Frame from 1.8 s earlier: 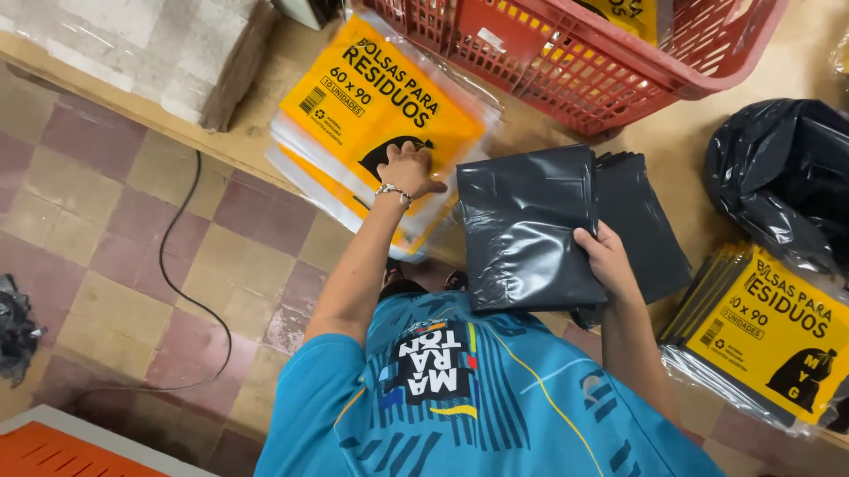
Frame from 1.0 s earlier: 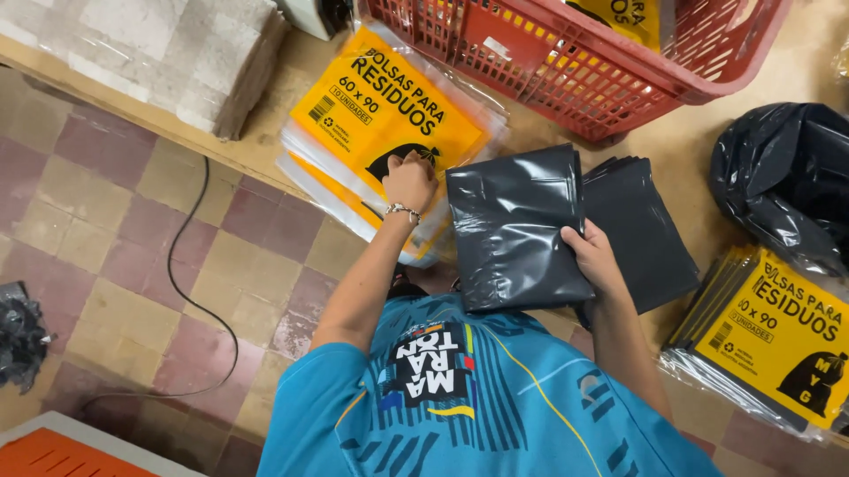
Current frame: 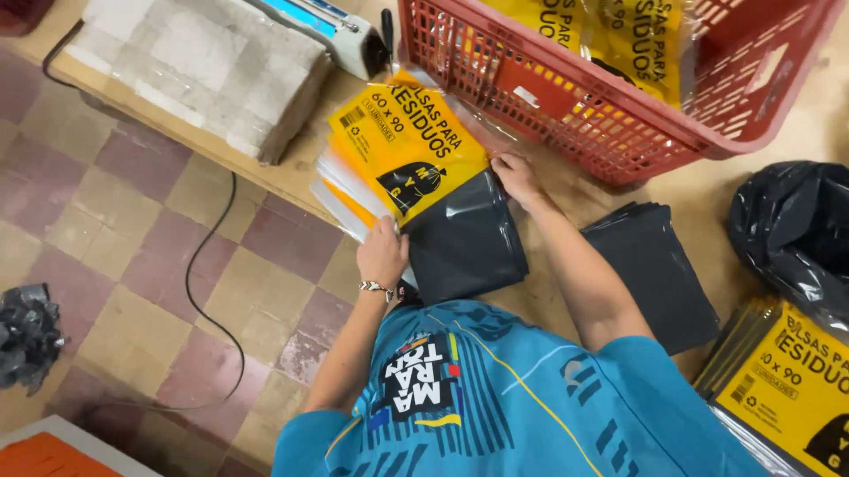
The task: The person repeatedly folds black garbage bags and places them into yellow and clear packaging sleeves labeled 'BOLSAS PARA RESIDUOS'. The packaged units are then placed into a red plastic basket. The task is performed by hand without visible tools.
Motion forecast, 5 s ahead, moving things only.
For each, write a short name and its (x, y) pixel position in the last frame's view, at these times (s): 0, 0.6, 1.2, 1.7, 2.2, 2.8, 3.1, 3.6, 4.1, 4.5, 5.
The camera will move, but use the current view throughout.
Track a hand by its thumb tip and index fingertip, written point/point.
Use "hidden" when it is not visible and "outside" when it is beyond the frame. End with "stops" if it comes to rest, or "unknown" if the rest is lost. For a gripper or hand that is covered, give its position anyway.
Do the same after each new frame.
folded black garbage bags: (462, 238) (440, 236) (466, 206) hidden hidden hidden hidden hidden hidden hidden hidden
yellow printed packaging sleeve: (409, 146) (446, 207) (480, 172) outside (561, 18) stops
folded black garbage bags: (653, 276) (653, 276) (653, 276) (653, 276) (635, 297) (572, 280) (560, 271) (552, 286) (548, 278) (536, 275) (479, 265)
yellow printed packaging sleeve: hidden (467, 186) (467, 186) (467, 186) (467, 186) (442, 170) (438, 159) (437, 163) (435, 158) stops
left hand: (410, 239)/(393, 221) (397, 288)/(391, 265) (419, 162)/(442, 133) (566, 39)/(566, 34) (565, 265)/(559, 247) (470, 237)/(466, 224) (475, 217)/(472, 215) (473, 213)/(468, 212) (472, 210)/(467, 205) (472, 211)/(468, 212) (475, 220)/(474, 210)
right hand: (488, 157)/(491, 155) (495, 252)/(489, 260) (556, 258)/(556, 247) (575, 316)/(591, 293) (545, 314)/(561, 301) (620, 289)/(616, 286) (604, 281)/(602, 279) (600, 289)/(601, 292) (595, 282)/(596, 288) (580, 278)/(580, 283) (510, 233)/(534, 222)

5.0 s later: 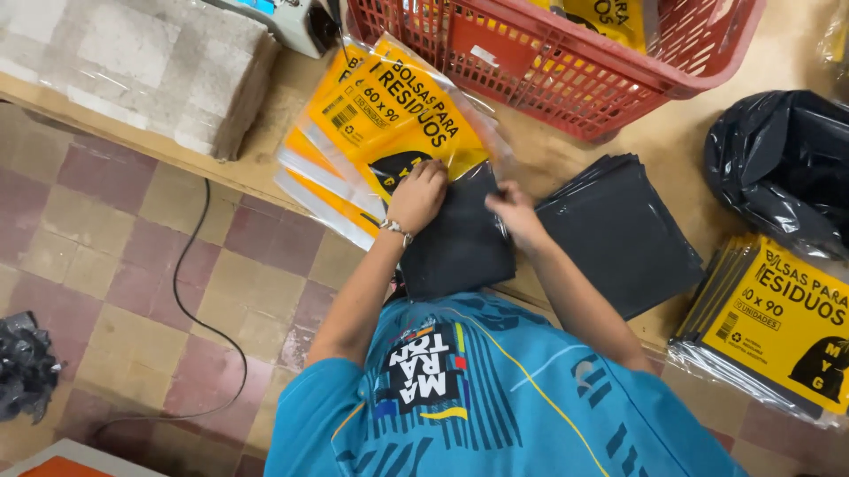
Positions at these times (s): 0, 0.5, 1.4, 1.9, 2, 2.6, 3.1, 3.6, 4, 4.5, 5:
folded black garbage bags: (455, 232) (442, 218) (423, 225) outside hidden hidden hidden hidden hidden hidden hidden
yellow printed packaging sleeve: (398, 122) (403, 125) (437, 190) outside outside (590, 2) stops
folded black garbage bags: (624, 236) (624, 236) (624, 236) (624, 236) (624, 236) (631, 264) (622, 272) (579, 252) (558, 244) (505, 257) (488, 255)
yellow printed packaging sleeve: hidden hidden (426, 181) (426, 181) (426, 181) (426, 181) (426, 181) (427, 175) (404, 165) (395, 126) (392, 120)
left hand: (445, 187)/(443, 177) (389, 214)/(375, 209) (397, 255)/(405, 210) outside outside (575, 222)/(534, 210) (574, 244)/(579, 234) (477, 241)/(479, 237) (397, 224)/(404, 220) (434, 191)/(432, 188) (424, 179)/(427, 176)
right hand: (482, 196)/(506, 182) (489, 166)/(489, 174) (457, 258)/(444, 268) (550, 265)/(574, 232) (555, 275)/(577, 239) (562, 263)/(569, 267) (628, 270)/(672, 239) (608, 241)/(611, 244) (598, 240)/(597, 243) (540, 252)/(538, 256) (521, 247)/(521, 252)

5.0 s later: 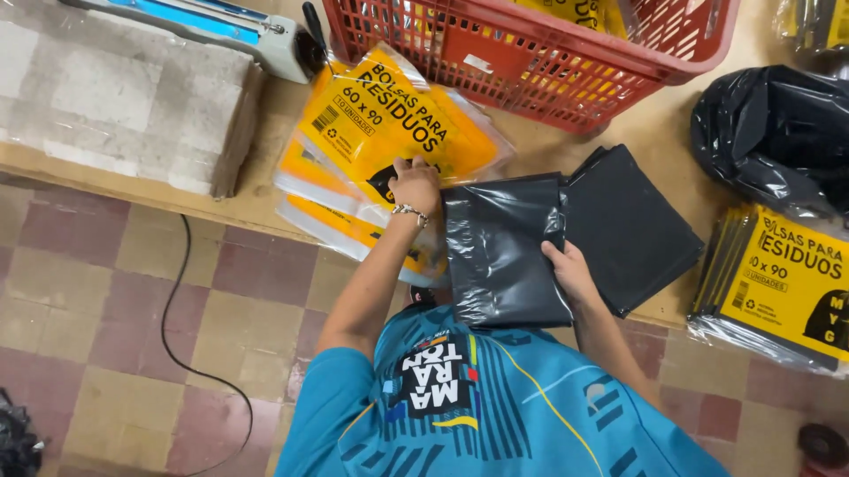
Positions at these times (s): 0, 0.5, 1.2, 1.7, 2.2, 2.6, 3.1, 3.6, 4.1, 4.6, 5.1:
folded black garbage bags: (507, 252) (507, 244) (507, 249) (469, 244) (455, 226) (454, 232) (426, 205) (382, 174) (461, 82) outside hidden
yellow printed packaging sleeve: (391, 130) (393, 130) (395, 128) (402, 132) (389, 131) (429, 200) (413, 159) (373, 145) (415, 36) outside outside
left hand: (430, 185)/(432, 182) (430, 182)/(429, 186) (435, 174)/(435, 175) (456, 192)/(442, 166) (399, 205)/(397, 188) (402, 282)/(404, 267) (448, 242)/(396, 186) (345, 126)/(349, 116) outside outside (563, 202)/(551, 191)
right hand: (541, 239)/(541, 244) (545, 236)/(544, 238) (548, 239)/(546, 240) (494, 227)/(494, 232) (480, 147)/(482, 150) (505, 236)/(511, 241) (466, 154)/(469, 170) (454, 159)/(466, 93) (531, 183)/(532, 187) (578, 251)/(589, 234) (588, 273)/(590, 256)

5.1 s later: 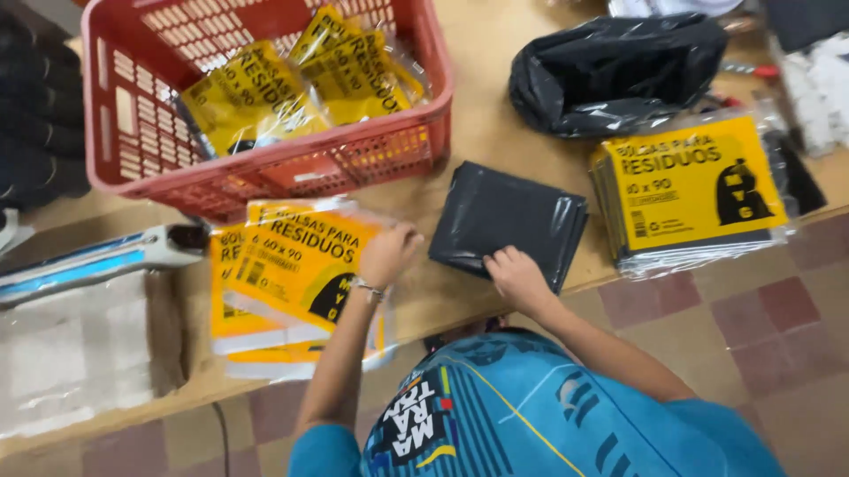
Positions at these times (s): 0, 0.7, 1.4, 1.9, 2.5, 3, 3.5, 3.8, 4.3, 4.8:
folded black garbage bags: (509, 228) (506, 234) (477, 241) (445, 278) (441, 279) (414, 300) (394, 299) (399, 306) (340, 322) (273, 318)
yellow printed packaging sleeve: (302, 258) (302, 258) (303, 266) (291, 256) (276, 262) (271, 261) (276, 264) (315, 282) (287, 311) (259, 319)
left hand: (420, 238)/(412, 232) (445, 227)/(429, 233) (382, 287)/(377, 277) (367, 270)/(366, 269) (359, 273)/(359, 272) (368, 267)/(352, 264) (334, 321)/(316, 317) (369, 360)/(363, 351) (389, 350)/(331, 337) (227, 353)/(213, 330)
right hand: (495, 274)/(486, 259) (484, 301)/(478, 298) (490, 214)/(487, 210) (462, 250)/(461, 248) (461, 251)/(453, 247) (421, 270)/(414, 265) (368, 222)/(373, 222) (424, 261)/(431, 262) (366, 317)/(375, 328) (342, 256)/(334, 248)

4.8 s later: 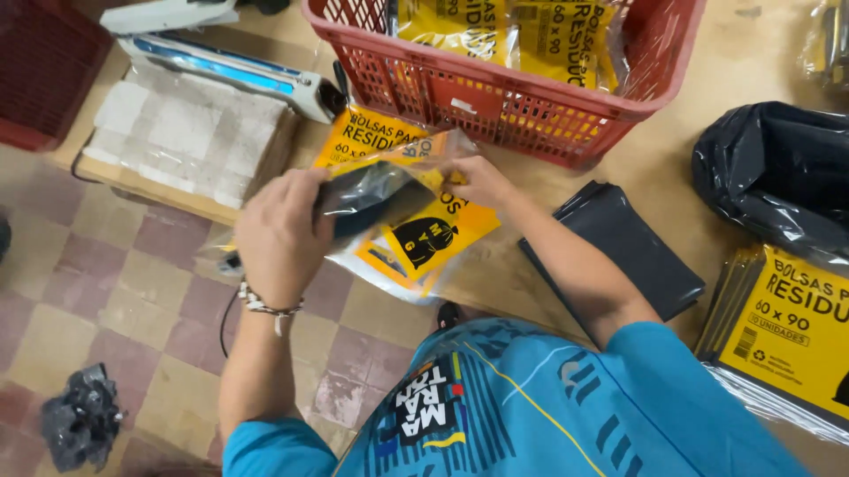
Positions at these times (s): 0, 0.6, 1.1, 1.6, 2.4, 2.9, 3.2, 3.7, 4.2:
folded black garbage bags: (365, 201) outside hidden hidden hidden hidden hidden hidden hidden
yellow printed packaging sleeve: (365, 192) outside hidden hidden hidden hidden hidden hidden hidden
folded black garbage bags: (624, 252) (624, 252) (603, 259) (565, 274) (513, 266) (518, 265) (524, 265) (478, 260) (458, 251)
yellow printed packaging sleeve: (431, 223) (431, 223) (431, 223) (431, 223) (397, 158) (394, 151) (388, 152) (378, 156) (358, 158)
left hand: (324, 203)/(328, 177) outside (531, 219)/(519, 212) (543, 244)/(547, 233) (447, 217)/(452, 209) (450, 208)/(451, 209) (447, 211)/(448, 210) (455, 208)/(447, 198) (413, 223)/(413, 209)
right hand: (442, 189)/(440, 178) (526, 261)/(540, 232) (551, 277)/(559, 273) (584, 263)/(604, 238) (548, 257)/(548, 255) (555, 256)/(555, 257) (556, 254)/(554, 256) (498, 241)/(497, 237) (479, 171)/(487, 170)

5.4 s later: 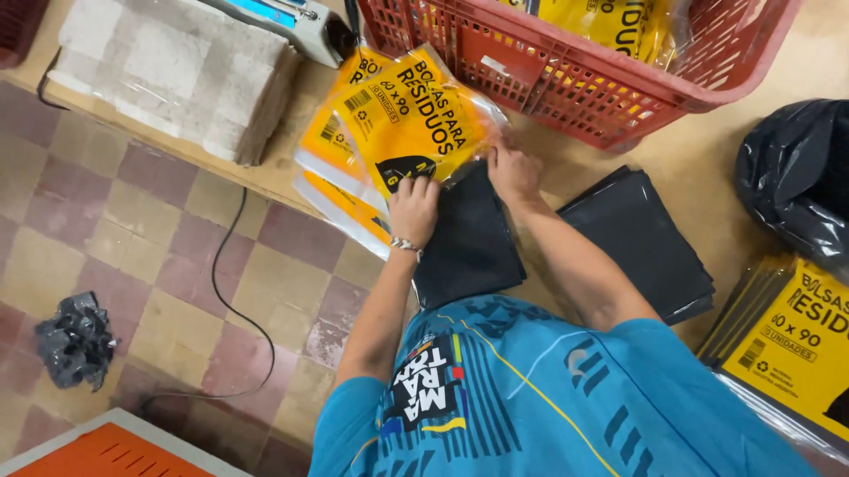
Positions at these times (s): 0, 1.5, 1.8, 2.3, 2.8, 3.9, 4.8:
folded black garbage bags: (464, 236) (447, 248) (421, 238) (386, 224) outside hidden hidden
yellow printed packaging sleeve: (414, 122) (429, 216) (419, 214) (392, 211) outside hidden hidden
folded black garbage bags: (639, 245) (639, 245) (639, 245) (639, 245) (639, 245) (577, 267) (560, 252)
yellow printed packaging sleeve: hidden (445, 157) (445, 157) (445, 157) (445, 157) (445, 157) (427, 130)
left hand: (435, 184)/(437, 185) (413, 308)/(411, 303) (446, 304)/(405, 263) (339, 242)/(335, 223) outside/(353, 7) (546, 245)/(552, 237) (438, 136)/(424, 96)
right hand: (484, 147)/(492, 142) (507, 242)/(505, 227) (461, 253)/(467, 236) (450, 197)/(454, 152) (546, 223)/(547, 215) (601, 267)/(621, 240) (596, 251)/(586, 242)

